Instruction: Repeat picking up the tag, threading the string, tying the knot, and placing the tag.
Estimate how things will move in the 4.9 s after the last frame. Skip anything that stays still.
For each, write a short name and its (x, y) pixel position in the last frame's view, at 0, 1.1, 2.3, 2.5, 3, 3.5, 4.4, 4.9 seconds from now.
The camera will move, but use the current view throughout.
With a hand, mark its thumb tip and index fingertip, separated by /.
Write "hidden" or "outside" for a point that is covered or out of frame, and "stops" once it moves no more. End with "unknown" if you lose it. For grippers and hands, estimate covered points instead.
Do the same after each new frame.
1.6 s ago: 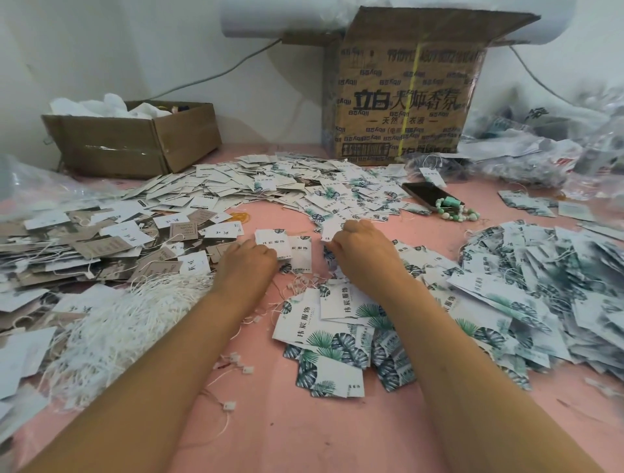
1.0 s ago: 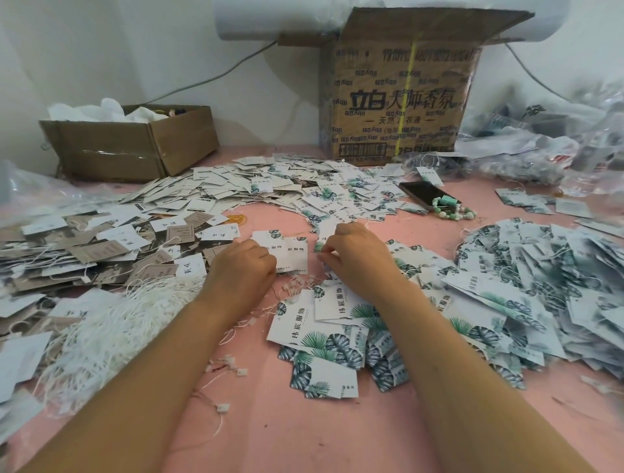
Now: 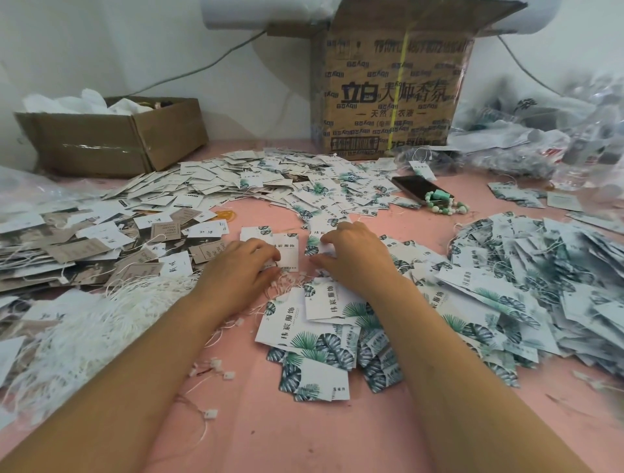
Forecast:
white leaf-print tag: (318, 238) (318, 212) (249, 234) (249, 229) (258, 231) (265, 239) (266, 241) (275, 244)
left hand: (280, 264)/(281, 252) (246, 229)/(245, 224) (240, 216)/(277, 210) (235, 211)/(278, 208) (253, 215)/(263, 217) (268, 230)/(270, 223) (268, 225)/(264, 215) (281, 230)/(279, 206)
right hand: (305, 252)/(322, 241) (315, 220)/(318, 225) (252, 257)/(248, 248) (248, 260)/(246, 253) (283, 208)/(282, 212) (285, 206)/(279, 202) stops

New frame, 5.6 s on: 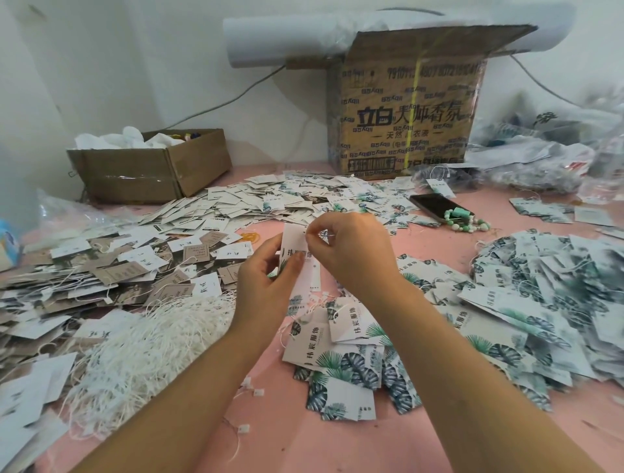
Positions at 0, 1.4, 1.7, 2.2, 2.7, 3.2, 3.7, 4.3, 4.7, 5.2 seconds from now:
white leaf-print tag: (297, 263) (283, 261) (264, 265) (292, 285) (295, 294) (292, 293) (291, 294) (290, 295) (289, 297) (306, 273)
white tag string: (309, 240) (295, 232) (296, 235) (306, 243) (303, 242) (299, 233) (297, 236) (295, 237) (294, 248) (317, 230)
left hand: (301, 252)/(305, 232) (264, 234)/(264, 232) (239, 224)/(236, 222) (295, 237)/(295, 231) (300, 233)/(303, 230) (294, 229)/(299, 227) (296, 230)/(300, 228) (299, 233)/(294, 230) (295, 234)/(287, 232) (321, 289)/(312, 244)
right hand: (308, 229)/(303, 230) (307, 236)/(308, 244) (345, 227)/(335, 232) (315, 213)/(316, 220) (298, 222)/(301, 230) (298, 232)/(296, 222) (298, 230)/(294, 227) (299, 229)/(290, 226) (289, 232)/(289, 237) (321, 199)/(319, 207)

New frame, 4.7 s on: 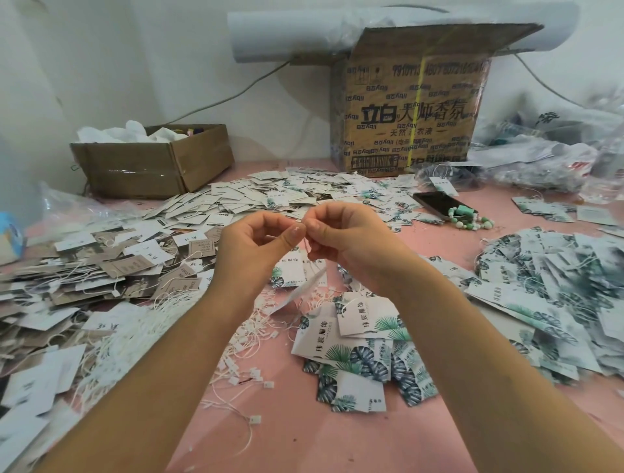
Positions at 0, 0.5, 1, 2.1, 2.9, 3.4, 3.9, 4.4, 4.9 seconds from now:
white leaf-print tag: (300, 291) (319, 267) (330, 248) (375, 308) stops
white tag string: (305, 242) (328, 225) hidden (355, 283) hidden hidden hidden hidden hidden
white tag string: hidden hidden hidden hidden hidden hidden hidden (273, 316) (278, 296)
left hand: (308, 227)/(299, 226) (329, 284)/(322, 238) (311, 250)/(311, 230) (272, 299)/(281, 292) (269, 312)/(270, 310) (268, 312)/(268, 311) (268, 304)/(274, 308) (273, 317)/(270, 308) (277, 291)/(278, 294)
right hand: (300, 226)/(301, 230) (332, 193)/(330, 202) (341, 237)/(330, 233) (378, 270)/(382, 277) (349, 273)/(343, 278) (351, 276)/(345, 281) (350, 276)/(342, 280) (350, 276)/(341, 280) (333, 261)/(323, 265)

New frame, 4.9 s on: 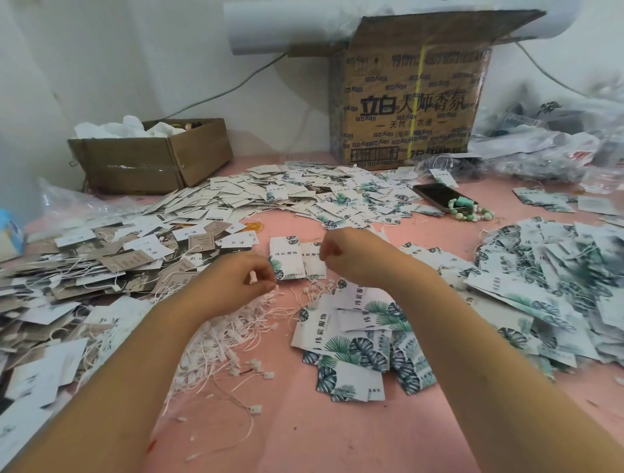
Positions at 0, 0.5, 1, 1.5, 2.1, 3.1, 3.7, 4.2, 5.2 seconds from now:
white leaf-print tag: (351, 238) (351, 238) (351, 238) (351, 238) (354, 243) (335, 230) (293, 241) (290, 260) (311, 264)
small white printed tag: (286, 257) (286, 257) (286, 257) (286, 257) (292, 255) (293, 256) (283, 270) hidden hidden
white tag string: (278, 289) (278, 270) (284, 262) (318, 225) hidden hidden hidden hidden (312, 227)
left hand: (277, 283)/(278, 286) (280, 260)/(282, 269) (286, 252)/(282, 276) (283, 249)/(281, 278) (295, 275)/(286, 248) (274, 271)/(283, 253) (277, 266)/(275, 224) (283, 250)/(288, 249) (305, 248)/(312, 225)
right hand: (332, 252)/(323, 257) (278, 265)/(279, 263) (277, 259)/(292, 262) (371, 182)/(361, 194) (347, 263)/(354, 242) (346, 234)/(335, 232) (299, 256)/(300, 246) (321, 235)/(294, 221) (312, 218)/(309, 217)

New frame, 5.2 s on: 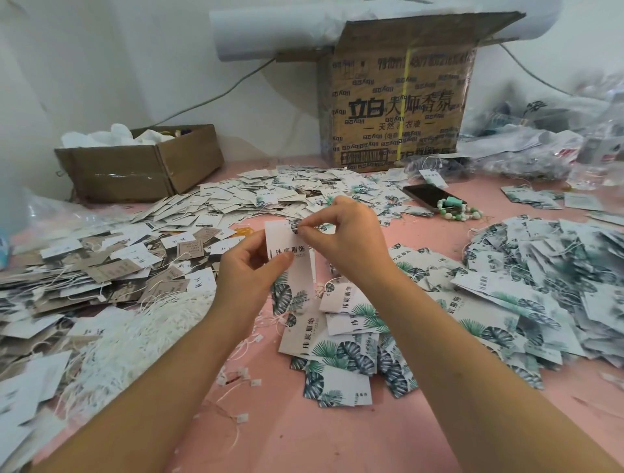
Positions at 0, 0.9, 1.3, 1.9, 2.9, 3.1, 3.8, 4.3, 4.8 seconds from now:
white leaf-print tag: (290, 269) (293, 275) (293, 276) (306, 276) (212, 311) (217, 325) (235, 343) (228, 377) (234, 374)
white tag string: (297, 231) (297, 232) (295, 236) (286, 242) (241, 277) (242, 293) (245, 323) (241, 331) (240, 337)
left hand: (292, 252)/(296, 229) (295, 249)/(301, 237) (291, 242)/(302, 236) (282, 242)/(285, 243) (180, 272)/(182, 267) (187, 307)/(188, 293) (236, 330)/(231, 331) (238, 338)/(244, 334) (245, 345)/(251, 340)
right hand: (297, 222)/(294, 221) (297, 224)/(292, 226) (294, 224)/(291, 229) (286, 229)/(281, 230) (305, 271)/(291, 276) (293, 285)/(286, 277) (257, 319)/(248, 315) (242, 332)/(237, 323) (237, 334)/(237, 338)

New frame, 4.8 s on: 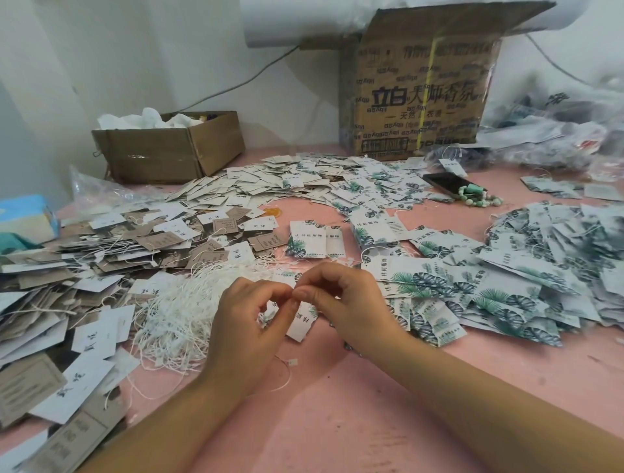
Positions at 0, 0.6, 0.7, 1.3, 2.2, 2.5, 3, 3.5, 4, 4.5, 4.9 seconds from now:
white leaf-print tag: (295, 317) (297, 318) (296, 318) (295, 317) (295, 319) (295, 318) (303, 314) (304, 299) (300, 295) (318, 312) (383, 295)
white tag string: (293, 292) (293, 294) (294, 292) (292, 285) (292, 288) (290, 292) (295, 280) (289, 276) (291, 287) (295, 287) hidden
left hand: (297, 299)/(303, 294) (302, 302)/(302, 304) (297, 302)/(300, 303) (287, 285)/(290, 291) (290, 295)/(295, 299) (297, 293)/(288, 296) (284, 286)/(293, 296) (308, 308)/(283, 318) (299, 303)/(279, 263) (313, 312)/(292, 268) (314, 334)/(311, 324)
right hand: (289, 290)/(294, 290) (289, 295)/(289, 292) (291, 294)/(286, 286) (296, 285)/(290, 272) (289, 286)/(290, 291) (288, 292)/(289, 292) (298, 264)/(297, 274) (303, 260)/(301, 254) (298, 263)/(291, 261) (304, 280)/(292, 271) (386, 252)/(379, 240)

